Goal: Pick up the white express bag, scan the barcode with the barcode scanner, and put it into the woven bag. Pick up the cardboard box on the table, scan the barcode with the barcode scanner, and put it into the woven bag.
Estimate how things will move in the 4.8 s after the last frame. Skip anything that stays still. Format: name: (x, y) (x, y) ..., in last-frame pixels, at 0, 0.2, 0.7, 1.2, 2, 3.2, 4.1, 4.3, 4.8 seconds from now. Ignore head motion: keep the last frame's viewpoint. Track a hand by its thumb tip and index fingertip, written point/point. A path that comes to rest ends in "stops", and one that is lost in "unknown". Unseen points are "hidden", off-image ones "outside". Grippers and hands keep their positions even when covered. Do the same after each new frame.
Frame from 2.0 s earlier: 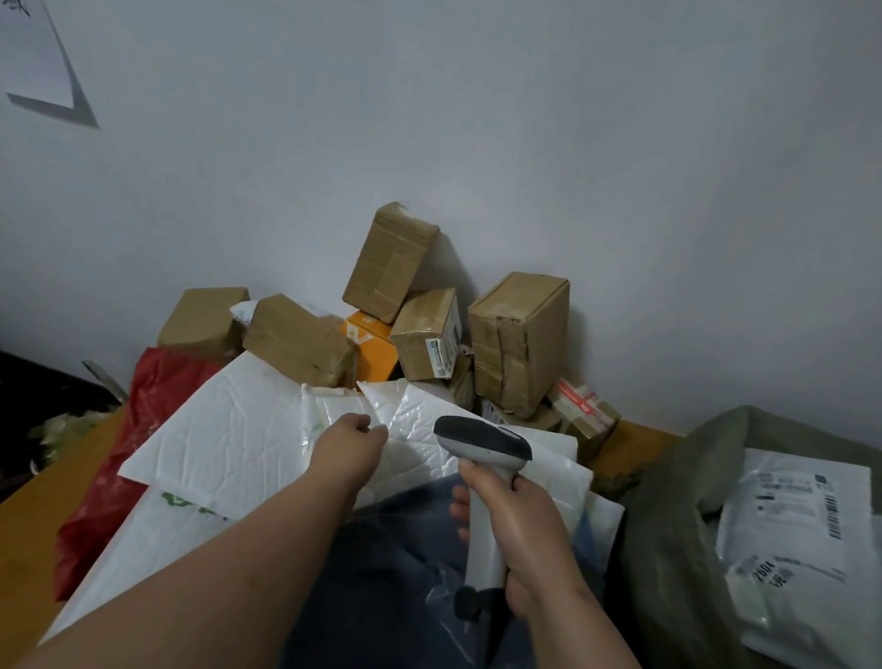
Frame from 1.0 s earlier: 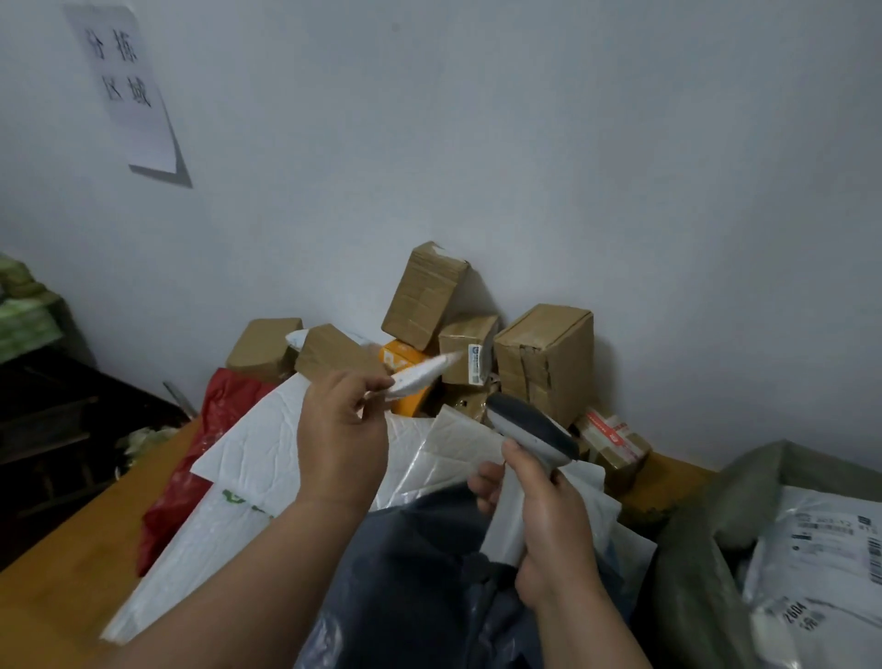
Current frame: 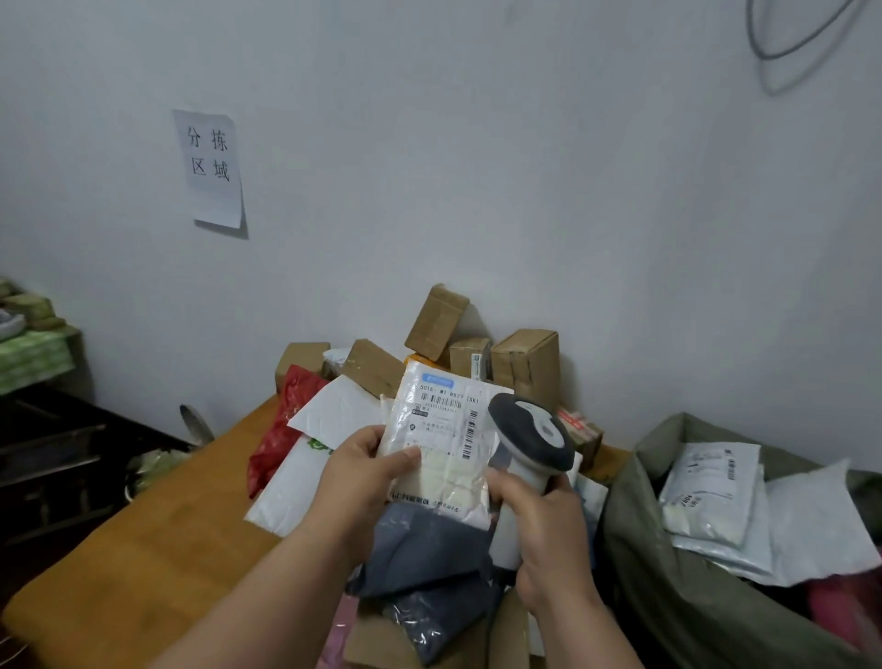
handheld barcode scanner: (521, 465) (511, 482) (577, 501) (687, 536) (843, 557) (714, 471) (517, 468) (501, 453) (453, 404)
small white padded mailer: (444, 441) (432, 435) (467, 430) (522, 457) (655, 476) (655, 476) (655, 476) (655, 476) hidden
left hand: (416, 452)/(410, 438) (402, 455)/(396, 440) (460, 459)/(454, 444) (544, 493)/(536, 475) (665, 492)/(642, 472) (643, 421)/(646, 412) (390, 450)/(384, 441) (375, 448)/(367, 440) (373, 389)/(360, 376)
right hand: (481, 474)/(500, 452) (481, 480)/(485, 479) (539, 491)/(539, 503) (653, 527)/(644, 536) (802, 544)/(808, 554) (695, 459)/(693, 464) (494, 456)/(493, 465) (479, 442)/(479, 451) (435, 391)/(438, 402)

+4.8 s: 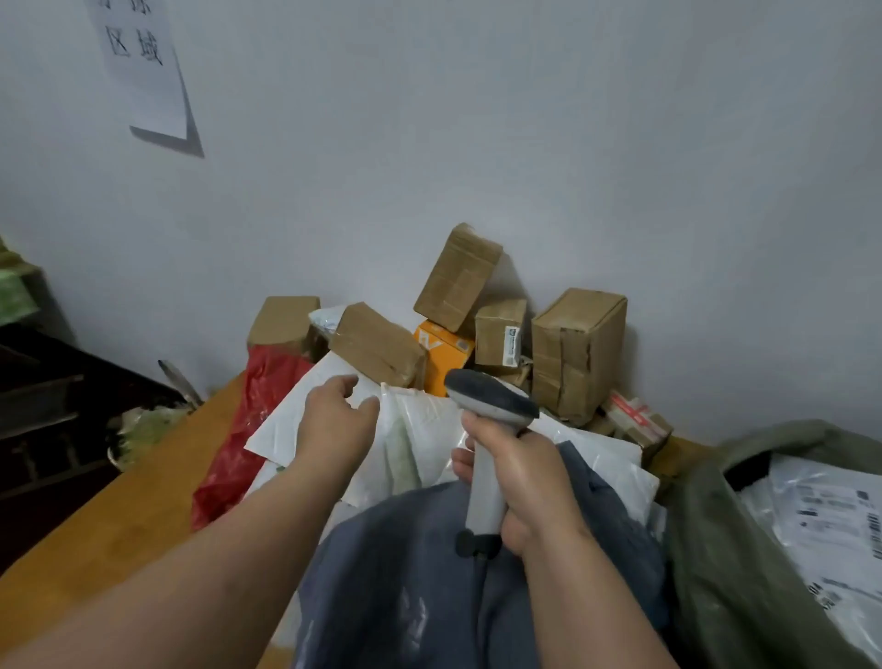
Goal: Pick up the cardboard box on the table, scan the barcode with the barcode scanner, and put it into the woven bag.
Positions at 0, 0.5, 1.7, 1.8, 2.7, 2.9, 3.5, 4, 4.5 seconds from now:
handheld barcode scanner: (489, 432) (454, 380) (475, 388) (482, 402) outside outside outside outside outside
small cardboard box with label: (378, 348) (384, 345) (425, 370) (426, 380) (383, 412) (378, 402) (450, 424) (516, 450) (614, 473)
left hand: (368, 395)/(349, 371) (373, 329)/(344, 308) (437, 426)/(396, 383) (430, 409)/(391, 374) (312, 596)/(261, 506) (317, 605)/(243, 516) outside/(369, 603) outside outside/(651, 618)
right hand: (461, 414)/(464, 424) (430, 366)/(438, 371) (444, 377)/(444, 373) (447, 395)/(447, 386) outside outside outside outside outside

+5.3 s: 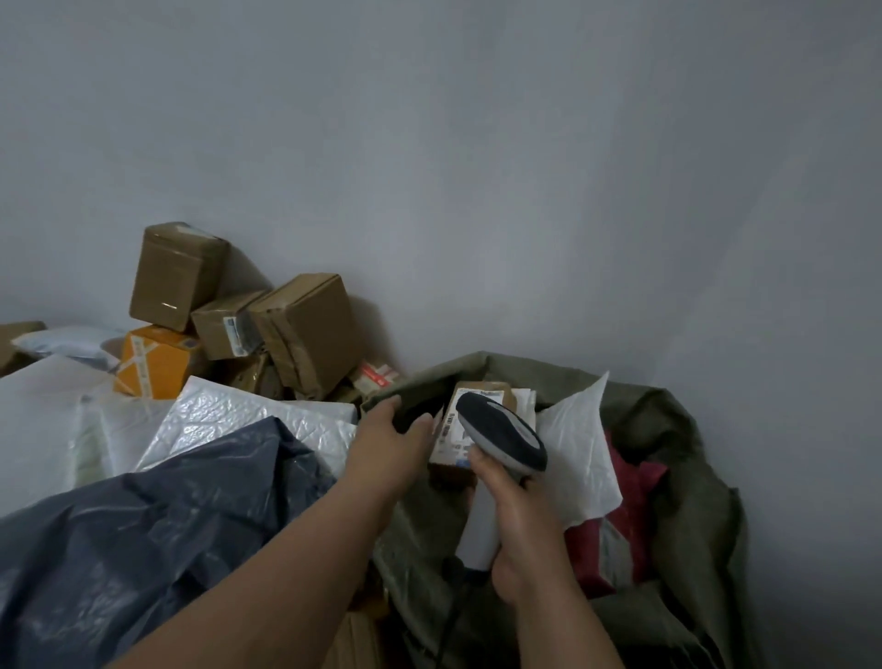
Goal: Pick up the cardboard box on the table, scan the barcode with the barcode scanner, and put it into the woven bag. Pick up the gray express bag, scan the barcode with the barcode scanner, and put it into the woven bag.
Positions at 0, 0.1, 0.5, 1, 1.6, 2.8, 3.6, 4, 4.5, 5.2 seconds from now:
handheld barcode scanner: (496, 462) (495, 464) (396, 455) (146, 585) (172, 498) (208, 427) (143, 468) (135, 480) (131, 458) (169, 491)
gray plastic express bag: (145, 538) (145, 538) (145, 538) (213, 533) (219, 564) (217, 417) (250, 465) (261, 468) (194, 382) (230, 506)
left hand: (425, 410)/(399, 393) (408, 413)/(386, 395) (275, 431)/(259, 412) outside outside (85, 529)/(112, 508) (61, 462)/(49, 447) (77, 473)/(67, 484) outside (10, 575)/(2, 549)
right hand: (469, 452)/(479, 436) (467, 453)/(477, 441) (362, 454)/(370, 448) (81, 586)/(103, 590) (124, 484)/(140, 491) (173, 398)/(202, 402) (101, 458)/(125, 460) (92, 475)/(114, 480) (86, 445)/(118, 439) (116, 470)/(144, 480)

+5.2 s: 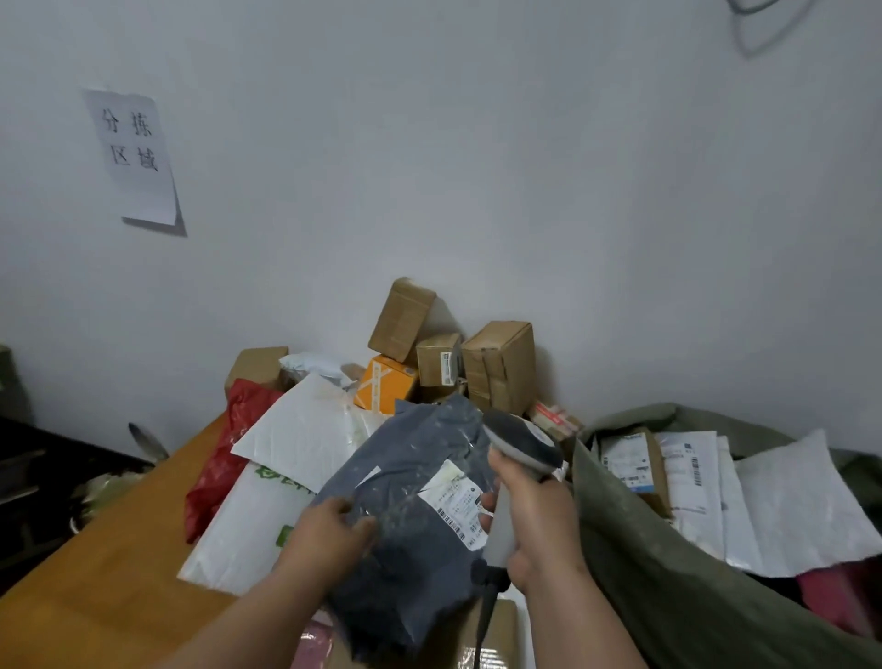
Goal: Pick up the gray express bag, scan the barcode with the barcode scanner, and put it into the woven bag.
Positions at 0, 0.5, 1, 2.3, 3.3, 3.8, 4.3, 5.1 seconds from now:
handheld barcode scanner: (517, 472) (512, 536) (511, 560) (527, 486) (583, 529) (804, 553) outside outside
gray plastic express bag: (411, 517) (409, 521) (429, 531) (397, 436) (453, 430) (710, 435) (824, 482) (762, 476)
left hand: (377, 520)/(354, 503) (356, 541)/(317, 547) (369, 544)/(349, 535) (360, 488)/(357, 470) (413, 484)/(419, 461) (662, 475)/(675, 454) (812, 538)/(734, 459) (733, 552)/(735, 485)
right hand: (487, 450)/(490, 462) (482, 511)/(479, 532) (471, 539)/(480, 548) (496, 484)/(497, 500) (547, 515)/(539, 510) (763, 537)/(760, 520) (867, 543)/(855, 542) (862, 598)/(880, 593)

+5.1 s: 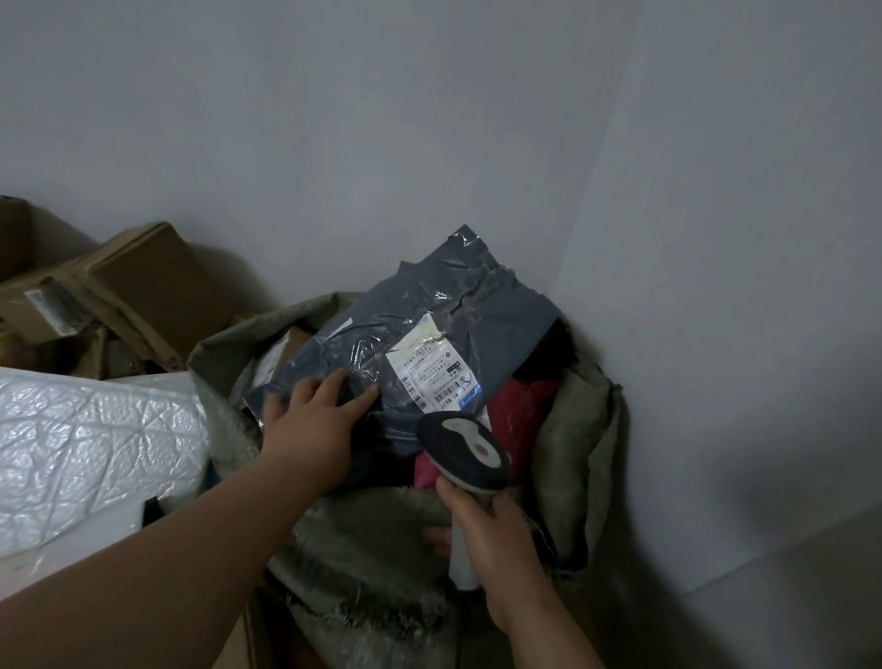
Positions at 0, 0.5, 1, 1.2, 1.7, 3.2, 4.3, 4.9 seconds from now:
handheld barcode scanner: (464, 476) (536, 454) (523, 484) (510, 497) (617, 406) (645, 253) (569, 303) (500, 317)
gray plastic express bag: (413, 352) (412, 366) (385, 374) (351, 417) (401, 432) (406, 431) (405, 413) (390, 394)
green woven sack: (413, 483) (409, 505) (376, 533) (375, 553) (376, 563) (406, 388) (415, 399) (415, 399)
left hand: (371, 447)/(376, 373) (402, 470)/(389, 456) (340, 490)/(382, 444) (317, 558)/(325, 553) (380, 453)/(369, 408) (226, 191)/(237, 196) (446, 366)/(435, 329) (392, 495)/(399, 402)
right hand: (435, 472)/(455, 460) (498, 441)/(501, 418) (477, 458)/(536, 436) (464, 477)/(510, 455) (577, 386)/(579, 410) (616, 237)/(625, 255) (550, 294)/(551, 308) (475, 305)/(479, 321)

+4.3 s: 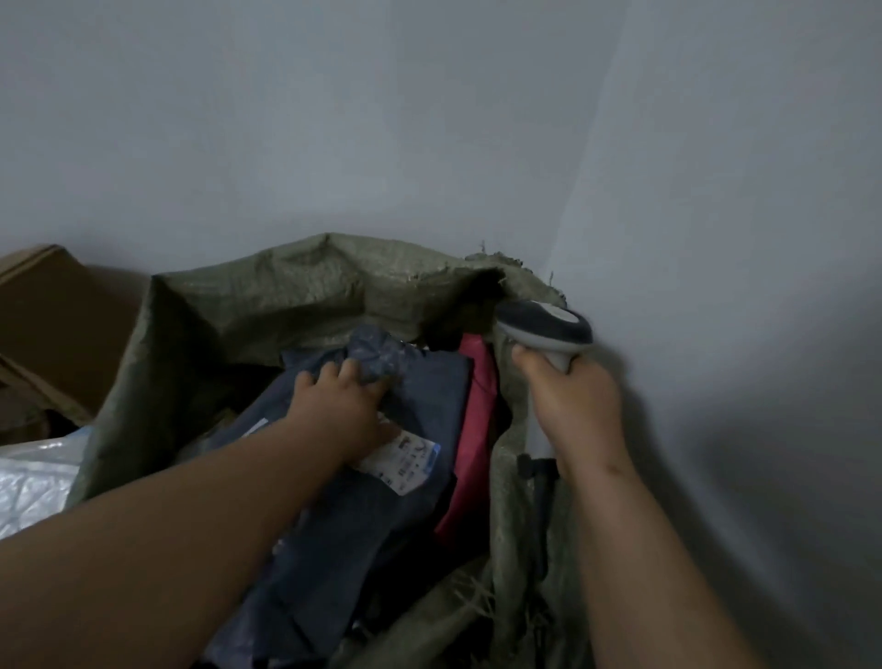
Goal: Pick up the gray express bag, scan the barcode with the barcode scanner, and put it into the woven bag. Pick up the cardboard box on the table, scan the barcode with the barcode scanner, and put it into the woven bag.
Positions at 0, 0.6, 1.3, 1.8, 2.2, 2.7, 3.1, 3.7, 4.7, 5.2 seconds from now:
handheld barcode scanner: (544, 355) (453, 386) outside outside outside hidden hidden hidden hidden hidden
gray plastic express bag: (351, 476) (323, 467) (295, 504) stops
left hand: (399, 419)/(389, 370) (319, 609)/(335, 476) outside outside outside unknown
right hand: (521, 343)/(522, 360) (418, 374)/(428, 386) outside outside outside unknown

